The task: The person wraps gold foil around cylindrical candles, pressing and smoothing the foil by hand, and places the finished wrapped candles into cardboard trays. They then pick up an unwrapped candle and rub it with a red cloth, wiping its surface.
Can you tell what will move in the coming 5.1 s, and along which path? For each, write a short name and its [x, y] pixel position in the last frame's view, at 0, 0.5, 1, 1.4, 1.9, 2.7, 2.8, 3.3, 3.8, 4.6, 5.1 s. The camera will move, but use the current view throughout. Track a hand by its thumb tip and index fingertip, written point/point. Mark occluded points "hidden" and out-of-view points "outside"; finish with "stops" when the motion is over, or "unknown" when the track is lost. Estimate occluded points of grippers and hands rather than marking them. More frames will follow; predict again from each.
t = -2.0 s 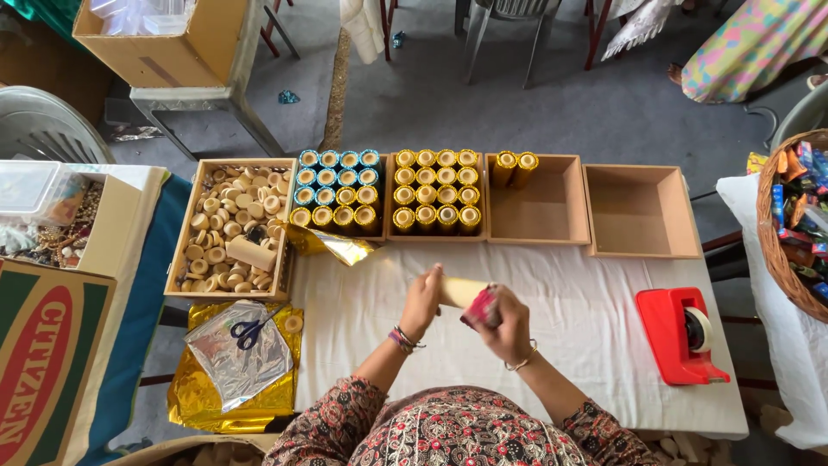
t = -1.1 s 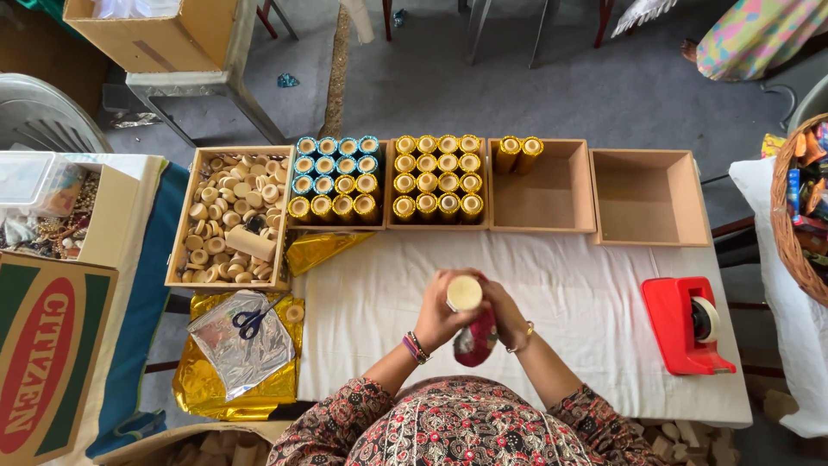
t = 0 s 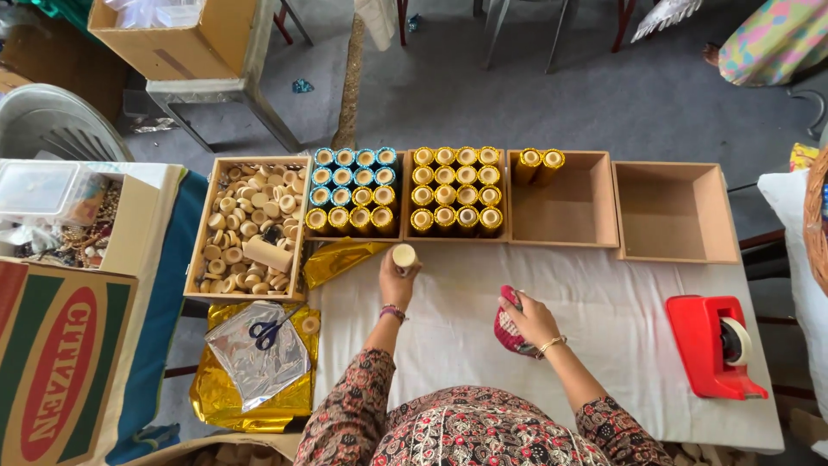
cream cylindrical candle: [268, 254] [268, 254] [276, 246] [395, 278] [455, 333] [481, 312] [485, 307] [508, 296] [501, 296] [485, 304] [477, 314]
red patterned cloth: [512, 325] [499, 307] [502, 312] [488, 290] [486, 318] [516, 320] [516, 318] [545, 313] [537, 310] [517, 305] [514, 320]
left hand: [421, 265]/[400, 248] [375, 255]/[372, 246] [295, 253]/[252, 249] [392, 286]/[388, 259] [468, 335]/[478, 308] [484, 330]/[479, 310] [482, 324]/[478, 305] unknown
right hand: [500, 300]/[507, 297] [495, 330]/[509, 287] [501, 328]/[506, 303] [490, 305]/[496, 278] [472, 339]/[478, 314] [502, 303]/[500, 296] [502, 304]/[501, 296] [534, 298]/[537, 294] [521, 299]/[526, 297] [496, 320]/[514, 294] [494, 321]/[500, 296]

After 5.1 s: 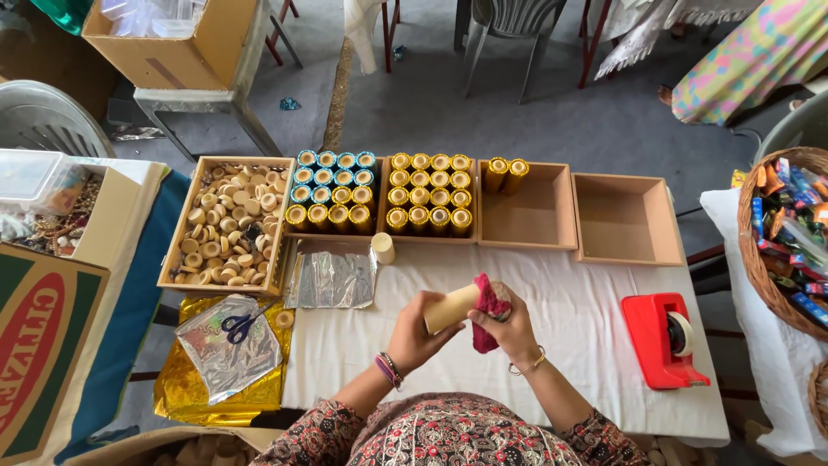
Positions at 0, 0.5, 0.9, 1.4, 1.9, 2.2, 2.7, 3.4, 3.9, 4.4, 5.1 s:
cream cylindrical candle: [453, 307] [454, 326] [438, 326] [438, 347] [440, 341] [439, 336] [437, 329] [422, 281] [419, 290] [421, 278] [419, 286]
red patterned cloth: [488, 313] [480, 320] [464, 317] [469, 372] [452, 335] [467, 378] [467, 351] [430, 320] [435, 316] [436, 302] [432, 304]
left hand: [460, 326]/[449, 301] [465, 343]/[459, 302] [436, 347]/[440, 309] [432, 374]/[439, 337] [438, 359]/[439, 336] [427, 340]/[428, 324] [442, 339]/[437, 309] [426, 287]/[419, 261] [425, 282]/[420, 278] [420, 275]/[420, 268] [417, 283]/[422, 279]
right hand: [469, 313]/[475, 291] [474, 310]/[477, 297] [474, 326]/[467, 293] [459, 357]/[448, 335] [457, 343]/[441, 324] [454, 344]/[446, 335] [465, 325]/[453, 312] [436, 304]/[445, 270] [433, 290]/[428, 274] [429, 331]/[430, 276] [419, 330]/[427, 275]

